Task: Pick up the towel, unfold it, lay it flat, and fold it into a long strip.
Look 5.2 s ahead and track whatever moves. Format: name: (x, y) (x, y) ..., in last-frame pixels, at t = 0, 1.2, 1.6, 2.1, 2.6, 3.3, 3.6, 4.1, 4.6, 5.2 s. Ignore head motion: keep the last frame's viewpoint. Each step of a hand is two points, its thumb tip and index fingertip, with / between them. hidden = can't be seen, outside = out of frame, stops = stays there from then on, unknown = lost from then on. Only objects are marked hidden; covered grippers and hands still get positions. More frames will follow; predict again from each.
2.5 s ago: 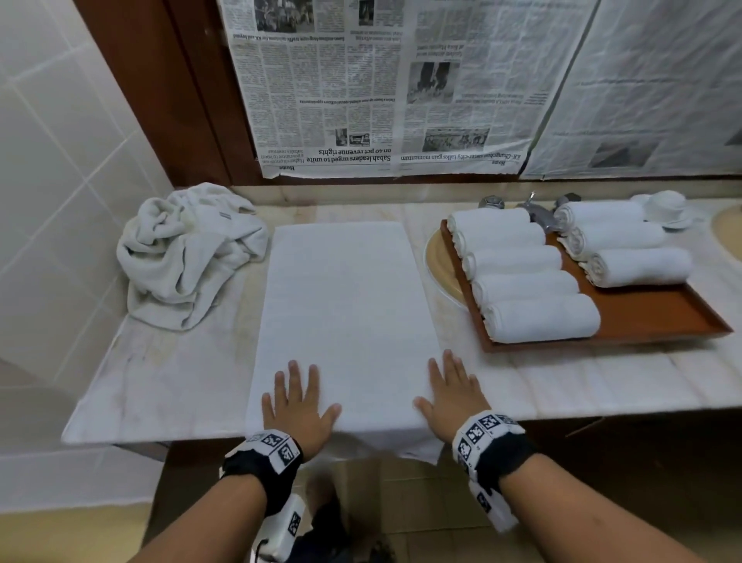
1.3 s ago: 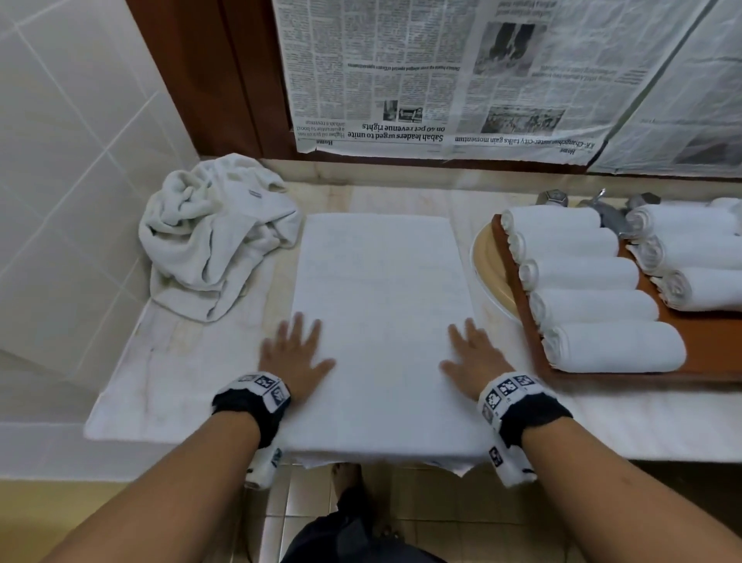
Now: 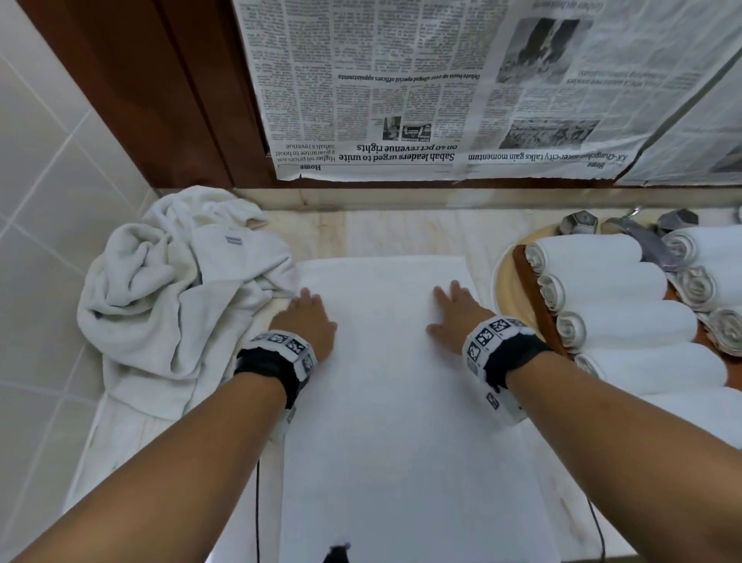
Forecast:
white hand towel: (394, 406) (404, 429) (415, 465) (418, 492) (423, 501) (404, 545) (375, 547) (387, 527) (386, 475) (368, 405)
left hand: (334, 319)/(319, 291) (324, 432)/(291, 395) (333, 509)/(293, 465) (348, 562)/(336, 505) (367, 550)/(354, 520) (366, 499)/(366, 495) (362, 522)/(363, 524) (363, 509)/(360, 513) (365, 402)/(360, 393) (371, 312)/(368, 303)
right hand: (428, 326)/(432, 285) (471, 448)/(484, 393) (505, 514)/(521, 451) (520, 512)/(537, 488) (503, 519)/(515, 493) (454, 502)/(453, 482) (387, 490)/(373, 445) (396, 472)/(397, 447) (400, 347)/(406, 351) (394, 271)/(398, 268)

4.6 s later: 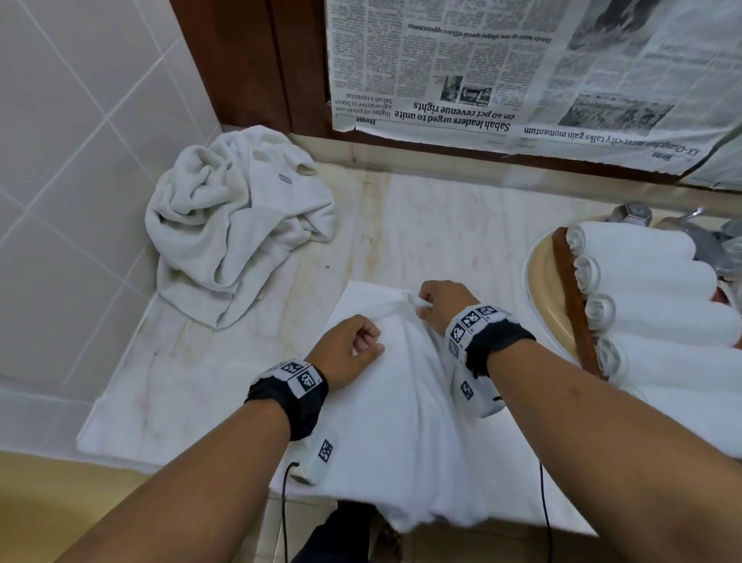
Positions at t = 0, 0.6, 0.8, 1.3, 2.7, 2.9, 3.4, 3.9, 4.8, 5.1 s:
white hand towel: (388, 412) (382, 351) (387, 354) (399, 375) (378, 351) (375, 356) (356, 363) (361, 346) (351, 337) (346, 344)
left hand: (380, 341)/(376, 333) (400, 265)/(399, 257) (407, 281)/(432, 272) (401, 330)/(392, 337) (383, 421)/(355, 445) (318, 428)/(305, 459) (268, 515)/(242, 534) (296, 403)/(282, 405) (265, 383)/(260, 410) (258, 381)/(255, 407)
right hand: (422, 302)/(427, 306) (429, 234)/(432, 231) (427, 237)/(433, 232) (430, 239)/(434, 231) (445, 254)/(441, 240) (453, 259)/(447, 244) (443, 248)/(445, 241) (446, 244)/(449, 238) (399, 214)/(404, 209) (395, 219)/(404, 220)

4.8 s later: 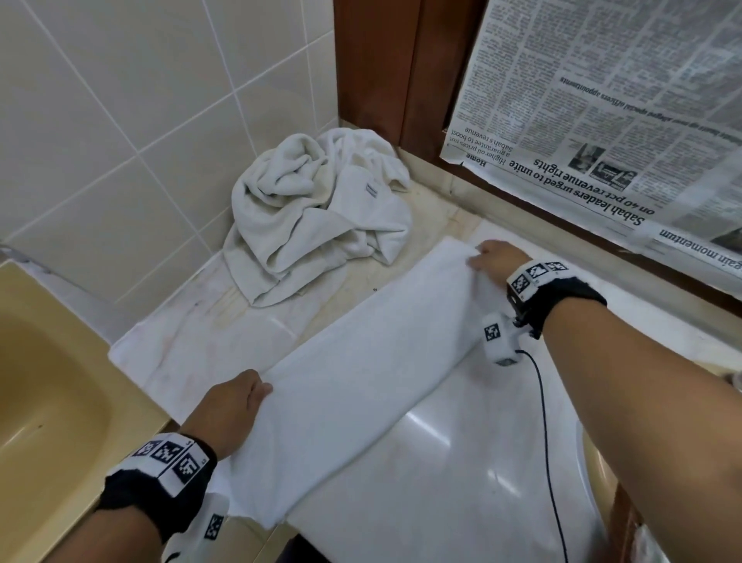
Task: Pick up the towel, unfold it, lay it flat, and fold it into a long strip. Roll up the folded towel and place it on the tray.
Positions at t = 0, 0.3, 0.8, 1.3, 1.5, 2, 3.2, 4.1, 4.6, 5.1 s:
white hand towel: (365, 371) (359, 375) (354, 368) (357, 366) (366, 362) (352, 363) (423, 368) (399, 398) (404, 441) (380, 528)
left hand: (266, 379)/(251, 402) (262, 374)/(249, 397) (261, 371)/(246, 395) (272, 360)/(255, 379) (303, 350)/(292, 343) (312, 348)/(312, 338) (427, 318)/(460, 304) (256, 543)/(306, 468) (271, 537)/(298, 525) outside
right hand: (471, 267)/(480, 262) (465, 269)/(474, 274) (449, 250)/(458, 248) (452, 244)/(464, 247) (449, 249)/(461, 248) (414, 295)/(414, 263) (396, 462)/(414, 426) outside/(377, 495) outside outside

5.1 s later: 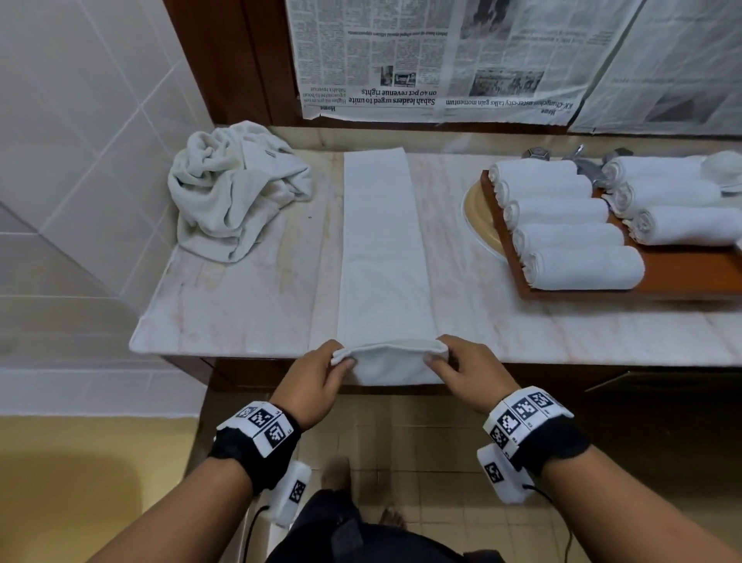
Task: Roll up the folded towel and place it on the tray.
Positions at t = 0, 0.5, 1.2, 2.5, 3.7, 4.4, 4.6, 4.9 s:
white hand towel: (386, 273) (385, 311) (378, 289) (382, 274) (380, 233) (401, 281) (398, 277) (396, 273)
left hand: (349, 359)/(345, 368) (347, 321)/(342, 331) (358, 226)/(356, 237) (361, 278)/(372, 254) (371, 301)/(367, 265) (376, 361)/(377, 322) (377, 358)/(375, 329) (375, 339)/(367, 338)
right hand: (425, 356)/(432, 366) (422, 328)/(429, 342) (403, 243)/(408, 255) (398, 254)/(404, 251) (418, 298)/(407, 276) (436, 366)/(435, 353) (434, 341)/(434, 340) (432, 320)/(434, 329)

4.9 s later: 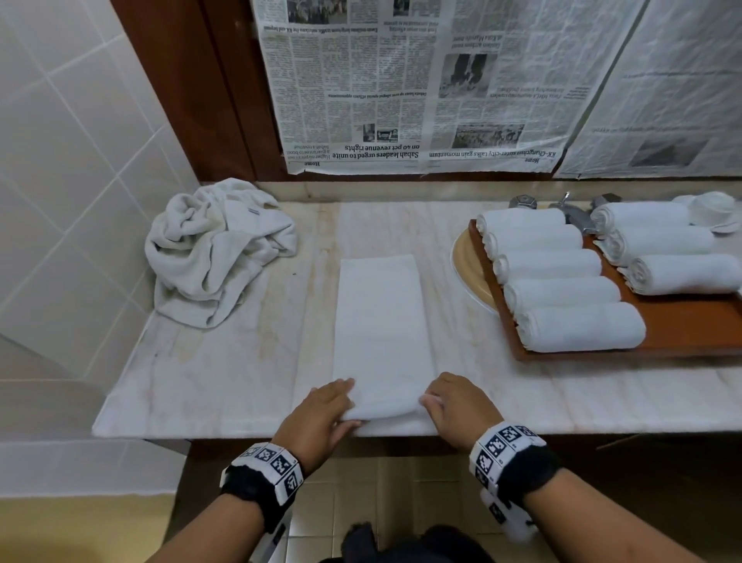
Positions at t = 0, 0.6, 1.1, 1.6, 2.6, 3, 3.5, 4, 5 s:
white hand towel: (381, 339) (375, 343) (375, 339) (367, 340) (367, 345) (365, 348) (372, 345) (363, 350) (363, 356)
left hand: (359, 418)/(352, 412) (343, 393)/(339, 403) (356, 413)/(348, 401) (349, 377)/(344, 389) (343, 366)/(340, 369) (335, 352)/(336, 362) (361, 397)/(345, 383) (339, 343)/(334, 358) (366, 405)/(347, 363)
right hand: (422, 391)/(425, 399) (413, 431)/(409, 412) (405, 381)/(406, 386) (404, 419)/(404, 395) (389, 391)/(397, 381) (393, 370)/(391, 362) (385, 351)/(392, 371) (398, 409)/(380, 362) (382, 368)/(384, 354)

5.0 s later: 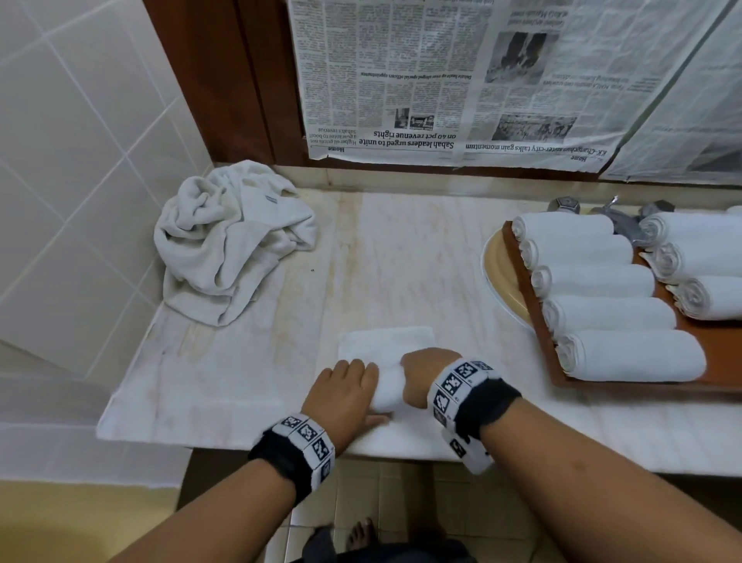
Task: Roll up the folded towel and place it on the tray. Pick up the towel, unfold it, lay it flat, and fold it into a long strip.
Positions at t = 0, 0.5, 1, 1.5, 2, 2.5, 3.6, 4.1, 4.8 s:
white hand towel: (386, 369) (374, 362) (390, 347) outside outside outside outside outside outside
left hand: (388, 424)/(368, 375) (359, 360)/(327, 348) (400, 315)/(394, 325) outside/(741, 216) outside/(740, 304) outside/(711, 315) outside/(691, 311) outside/(700, 323) (468, 259)/(457, 266)
right hand: (407, 385)/(408, 367) (404, 390)/(405, 353) (407, 386)/(393, 370) (718, 338)/(658, 262) outside outside outside outside (595, 271)/(587, 267)

